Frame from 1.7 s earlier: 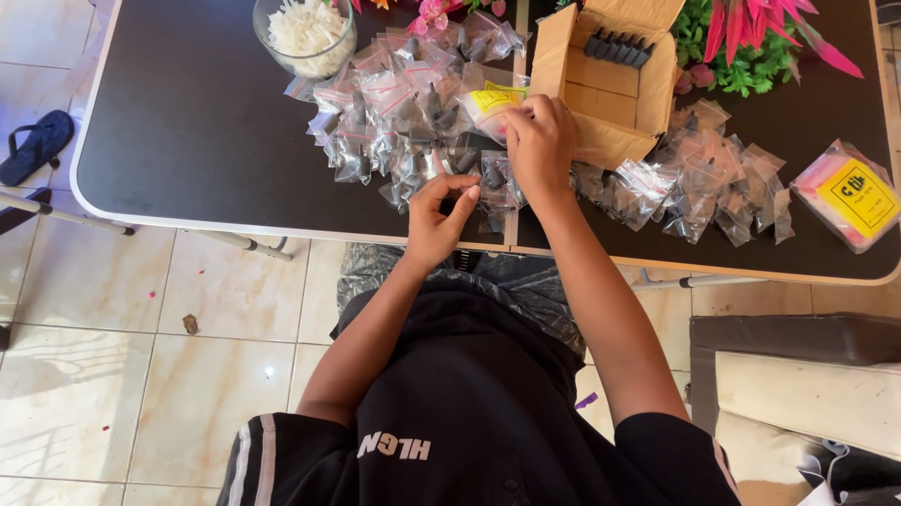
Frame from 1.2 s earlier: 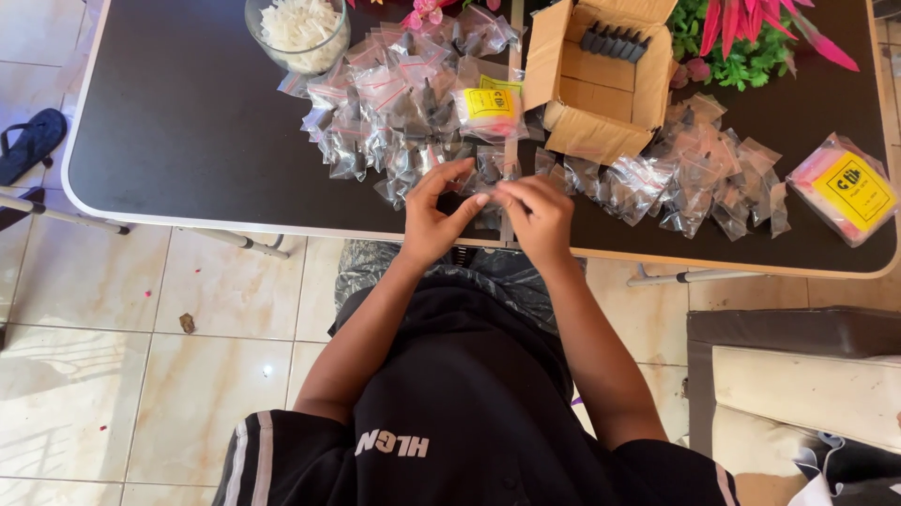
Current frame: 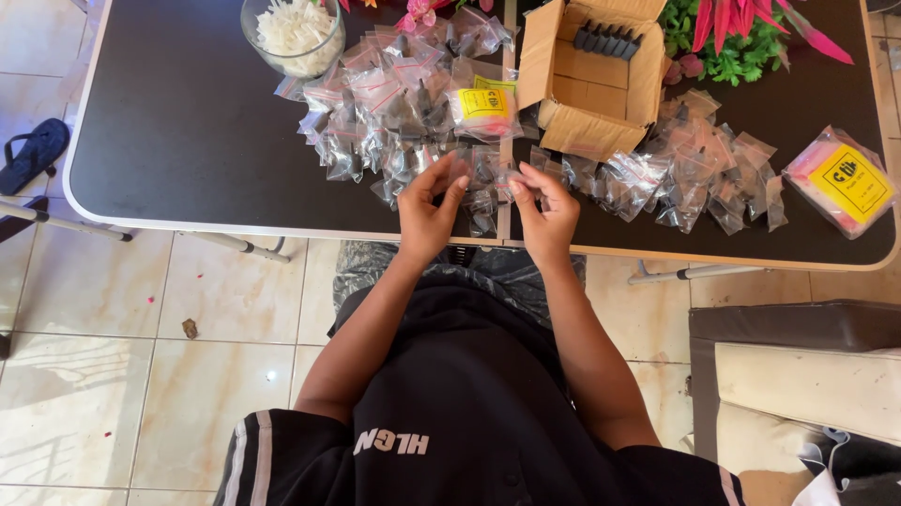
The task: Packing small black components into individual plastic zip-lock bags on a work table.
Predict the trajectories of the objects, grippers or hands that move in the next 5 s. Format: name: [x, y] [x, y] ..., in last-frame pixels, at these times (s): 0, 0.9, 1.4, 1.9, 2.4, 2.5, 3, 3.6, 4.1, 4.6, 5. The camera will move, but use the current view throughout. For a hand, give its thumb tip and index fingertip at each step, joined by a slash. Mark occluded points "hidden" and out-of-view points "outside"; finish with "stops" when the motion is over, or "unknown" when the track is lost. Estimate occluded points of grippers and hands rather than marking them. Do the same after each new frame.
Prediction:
small clear zip-lock bag: [486, 176] [493, 192] [494, 192] [487, 191] [489, 184] [489, 185] [485, 192] [489, 202] stops
left hand: [462, 180]/[451, 154] [502, 216]/[492, 198] [491, 208]/[491, 205] [485, 203]/[485, 200] [486, 208]/[487, 202] [488, 205]/[489, 200] [480, 199]/[480, 201] [487, 199]/[480, 167] [479, 199]/[473, 178] [475, 196]/[473, 181] [472, 192]/[473, 179]
right hand: [511, 182]/[521, 163] [494, 195]/[510, 187] [487, 207]/[504, 193] [491, 197]/[522, 213] [488, 201]/[491, 206] [490, 197]/[491, 208] [487, 208]/[490, 215] [503, 205]/[502, 194] [504, 202]/[510, 192] stops

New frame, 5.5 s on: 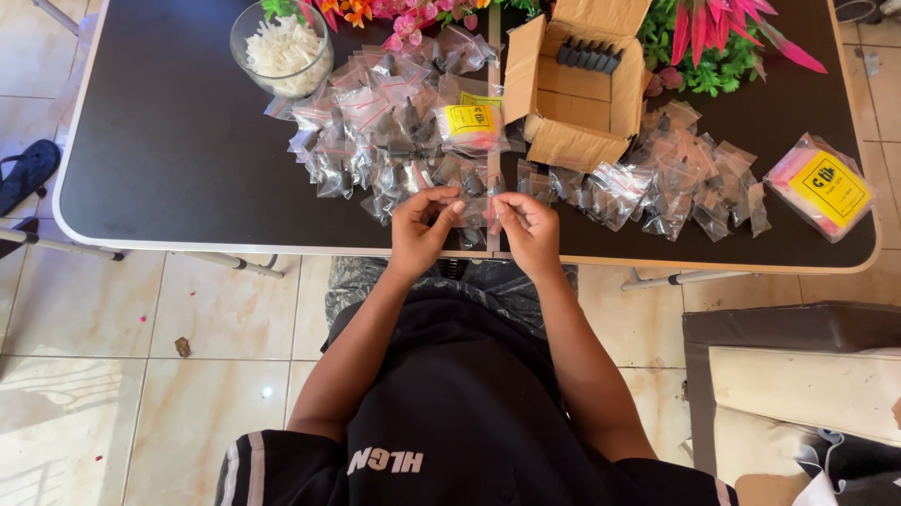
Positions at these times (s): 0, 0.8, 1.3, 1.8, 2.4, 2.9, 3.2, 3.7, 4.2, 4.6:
small black component: [565, 53] [565, 53] [563, 57] [537, 113] [502, 187] [485, 215] [468, 223] [465, 223] stops
left hand: [461, 206]/[457, 190] [491, 240]/[486, 205] [484, 232]/[471, 204] [484, 237]/[471, 203] [485, 230]/[469, 198] [487, 234]/[474, 203] [488, 237]/[477, 206] [485, 236]/[482, 201] [481, 232]/[475, 195] [482, 239]/[473, 193]
right hand: [498, 202]/[494, 196] [487, 215]/[484, 208] [573, 67]/[572, 48] [571, 42]/[578, 50] [520, 181]/[522, 185] [505, 205]/[504, 206] [484, 218]/[484, 214] [485, 219]/[487, 213] [485, 220]/[480, 217] [482, 223]/[482, 219]

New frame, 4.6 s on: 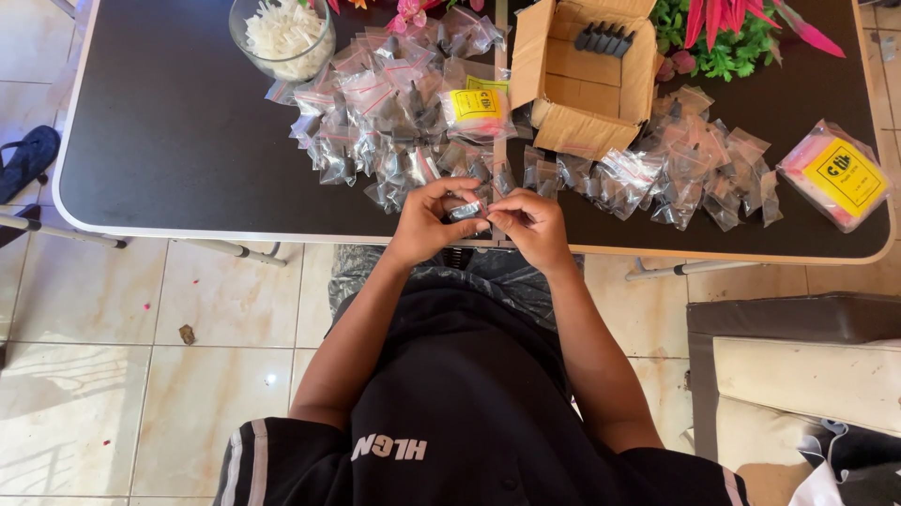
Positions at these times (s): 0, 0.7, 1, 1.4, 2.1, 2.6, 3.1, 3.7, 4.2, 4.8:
small clear zip-lock bag: [469, 208] [467, 208] [468, 205] [466, 207] [466, 204] [469, 207] [473, 202] [472, 201] [488, 189] [513, 169]
small black component: [465, 211] hidden hidden hidden hidden hidden hidden hidden [482, 192] [507, 171]
left hand: [487, 227]/[478, 180] [483, 223]/[479, 185] [483, 220]/[478, 185] [485, 225]/[477, 182] [483, 216]/[474, 181] [486, 221]/[478, 182] [484, 215]/[483, 182] [481, 214]/[479, 180] [465, 192]/[458, 163] [462, 190]/[455, 163]
right hand: [488, 211]/[488, 207] [482, 219]/[481, 211] [473, 228]/[479, 221] [480, 217]/[482, 214] [478, 213]/[484, 213] [481, 215]/[484, 216] [492, 206]/[494, 203] [482, 214]/[485, 210] [507, 194]/[510, 192] [529, 175]/[528, 175]

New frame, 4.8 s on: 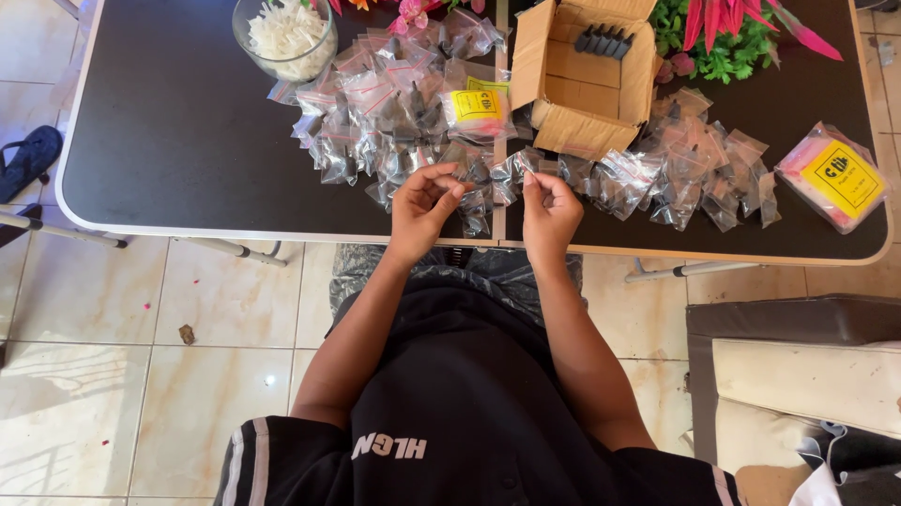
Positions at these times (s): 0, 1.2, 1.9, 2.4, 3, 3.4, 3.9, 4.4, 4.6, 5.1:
small clear zip-lock bag: hidden [470, 176] [480, 175] [480, 183] [481, 191] [479, 189] [478, 193] stops
left hand: [463, 190]/[456, 163] [450, 184]/[442, 161] [455, 181]/[453, 155] [471, 195]/[471, 183] [481, 204]/[476, 196] [481, 208]/[476, 204] [483, 210]/[478, 203] [476, 204]/[473, 200] [473, 201]/[470, 199] [485, 208]/[481, 197]
right hand: [530, 175]/[528, 176] [466, 170]/[472, 171] [484, 181]/[481, 184] [487, 191]/[482, 197] [474, 216]/[487, 215] [464, 211]/[482, 204] [480, 201]/[477, 200] stops

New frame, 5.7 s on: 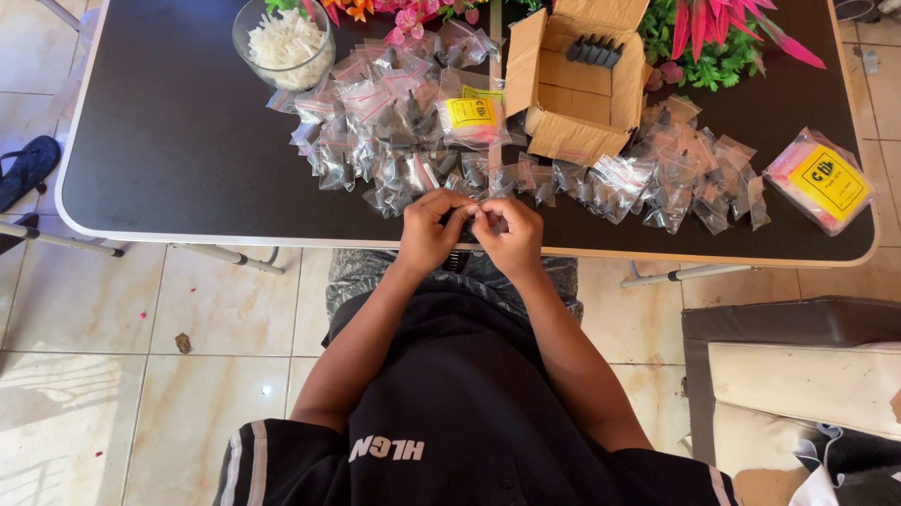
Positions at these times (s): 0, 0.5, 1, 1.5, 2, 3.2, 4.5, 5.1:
left hand: [475, 205]/[475, 205] [475, 205]/[475, 207] [478, 209]/[474, 212] [480, 209]/[476, 207] [463, 199]/[455, 162] [491, 231]/[488, 199] [485, 219]/[481, 194] [481, 213]/[479, 196]
right hand: [479, 209]/[480, 208] [485, 208]/[484, 209] [495, 206]/[496, 208] [497, 207]/[498, 205] [486, 213]/[492, 208] [484, 219]/[486, 210] [479, 216]/[479, 216] [471, 217]/[473, 212]

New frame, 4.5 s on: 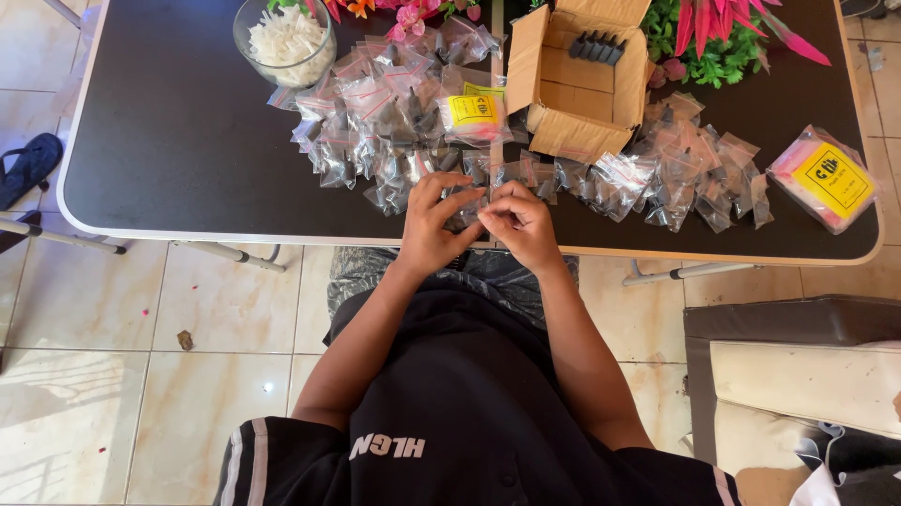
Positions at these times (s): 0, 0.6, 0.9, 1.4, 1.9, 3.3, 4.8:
small black component: [576, 46] [576, 46] [576, 46] [576, 46] [576, 46] [501, 176] [465, 215]
left hand: [487, 217]/[483, 192] [483, 211]/[480, 194] [483, 212]/[478, 191] [484, 212]/[480, 196] [486, 211]/[469, 179] [491, 211]/[474, 180] [487, 227]/[483, 201]
right hand: [481, 214]/[481, 214] [472, 215]/[475, 210] [475, 215]/[475, 199] [477, 214]/[478, 209] [523, 159]/[529, 147] [522, 174]/[523, 180] [477, 223]/[482, 215]

